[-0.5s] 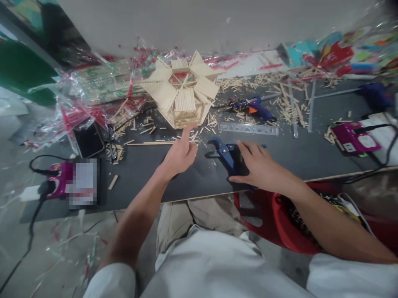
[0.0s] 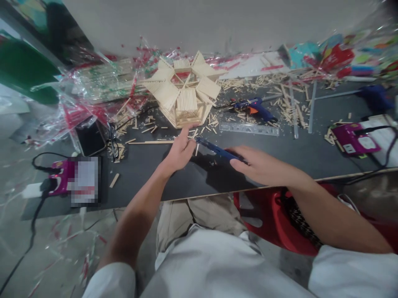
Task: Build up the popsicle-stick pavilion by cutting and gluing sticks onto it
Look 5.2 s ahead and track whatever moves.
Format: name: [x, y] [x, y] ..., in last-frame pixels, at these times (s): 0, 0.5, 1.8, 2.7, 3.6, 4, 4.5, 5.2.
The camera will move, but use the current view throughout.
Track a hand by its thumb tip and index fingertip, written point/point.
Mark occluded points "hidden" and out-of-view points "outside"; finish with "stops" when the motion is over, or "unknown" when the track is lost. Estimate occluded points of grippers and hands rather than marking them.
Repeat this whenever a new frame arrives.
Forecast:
blue-handled cutter: [223, 153] [213, 149] [215, 160] [214, 174] [207, 164] [205, 169] [204, 161] [215, 164]
short wooden stick: [191, 138] [190, 139] [193, 152] [194, 165] [192, 158] [189, 162] [183, 166] hidden
left hand: [192, 140]/[198, 126] [192, 139]/[197, 127] [194, 156]/[191, 155] [192, 174]/[194, 179] [189, 163]/[193, 169] [187, 168]/[191, 177] [181, 171]/[187, 172] [164, 124]/[158, 121]
right hand: [229, 159]/[222, 156] [219, 153]/[215, 156] [217, 163]/[230, 177] [216, 178]/[229, 183] [207, 163]/[219, 174] [204, 169]/[219, 179] [203, 163]/[219, 173] [212, 169]/[221, 152]

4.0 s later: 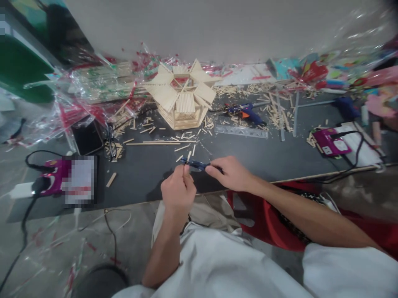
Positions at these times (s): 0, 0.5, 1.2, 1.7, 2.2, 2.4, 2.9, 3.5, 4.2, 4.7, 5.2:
blue-handled cutter: [203, 166] [201, 160] [212, 163] stops
blue hot glue gun with orange trigger: [246, 111] [246, 111] [246, 111] [246, 111] [246, 111] [246, 111] [247, 112] [243, 52] [196, 70] [191, 75] [193, 73]
left hand: [185, 167]/[189, 176] [180, 169]/[185, 170] [163, 125]/[157, 122] [167, 127]/[160, 127] [167, 126]/[161, 123] [166, 126]/[163, 124] [168, 129]/[165, 124] stops
right hand: [202, 167]/[216, 178] [200, 163]/[215, 172] [209, 168]/[217, 152] [210, 168]/[217, 148] [209, 168]/[216, 149] [211, 165]/[213, 148] [241, 117]/[249, 113] [230, 77]/[249, 58] [203, 83]/[201, 67] [202, 87]/[197, 73] [203, 86]/[198, 70]

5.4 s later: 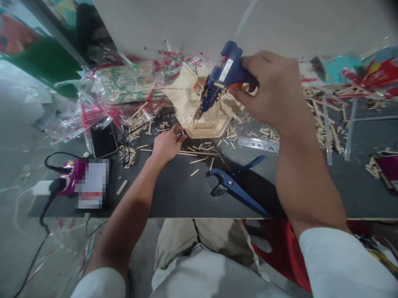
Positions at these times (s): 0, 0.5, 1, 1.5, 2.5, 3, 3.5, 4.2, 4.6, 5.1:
blue hot glue gun with orange trigger: [224, 74] [226, 70] [228, 67] [260, 47] [280, 124] stops
short wooden stick: hidden hidden hidden [178, 125] [173, 132] [182, 135] [193, 141] [192, 137] [193, 138] [183, 136]
left hand: [184, 136]/[180, 130] [184, 136]/[181, 130] [183, 133]/[180, 128] [188, 123]/[184, 125] [185, 139]/[186, 136] [194, 146]/[185, 141] [190, 141]/[188, 142] [192, 142]/[190, 145] [196, 142]/[184, 151] [188, 135]/[184, 143]
right hand: [233, 90]/[228, 72] [233, 90]/[233, 66] [232, 87]/[233, 62] [251, 83]/[265, 47] [193, 138]/[179, 141] [194, 137]/[188, 145] [207, 146]/[207, 152] [200, 145]/[200, 148] [197, 143]/[198, 145] [187, 147]/[185, 141]

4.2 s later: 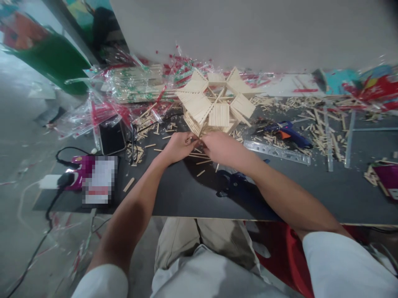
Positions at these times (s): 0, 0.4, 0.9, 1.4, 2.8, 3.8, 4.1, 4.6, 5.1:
short wooden stick: [199, 138] [203, 139] [195, 136] [204, 127] [208, 120] stops
left hand: [200, 143]/[197, 146] [207, 143]/[192, 151] [201, 135]/[193, 143] [203, 130]/[195, 142] [198, 135]/[202, 130] [198, 136]/[207, 125] stops
right hand: [207, 146]/[206, 149] [206, 144]/[206, 146] [198, 148]/[197, 141] [205, 132]/[210, 127] [209, 123]/[207, 120] [207, 125]/[206, 123] [207, 127]/[209, 122] [207, 125]/[206, 125] [210, 128]/[210, 124]

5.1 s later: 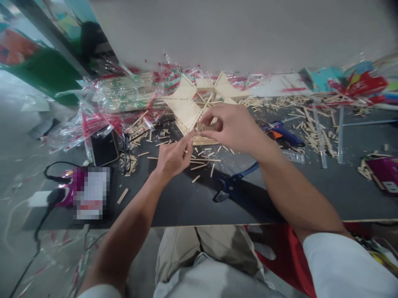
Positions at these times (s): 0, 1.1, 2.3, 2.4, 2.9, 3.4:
left hand: [190, 142]/[198, 131] [184, 142]/[199, 131] [194, 140]/[198, 136] [195, 138]/[197, 136] [191, 137]/[196, 133] [198, 142]/[198, 142]
right hand: [201, 134]/[200, 130] [202, 123]/[196, 130] [204, 122]/[199, 128] [203, 122]/[199, 128] [206, 125]/[199, 130] [206, 124]/[200, 128]

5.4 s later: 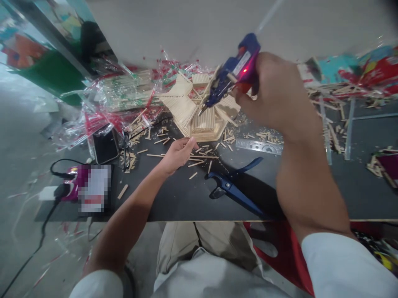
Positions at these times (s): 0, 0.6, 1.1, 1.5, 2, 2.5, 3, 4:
blue hot glue gun with orange trigger: [235, 71] [271, 64] [282, 123] stops
short wooden stick: [191, 139] [191, 144] [191, 137] [190, 131] [191, 127] [192, 127] [190, 123] [191, 120]
left hand: [199, 135]/[197, 149] [201, 149]/[205, 149] [192, 142]/[200, 144] [191, 138]/[195, 148] [192, 134]/[193, 149] [195, 131]/[198, 146] [194, 133]/[197, 142] [195, 130]/[196, 140]
right hand: [239, 93]/[239, 84] [268, 93]/[274, 79] unknown

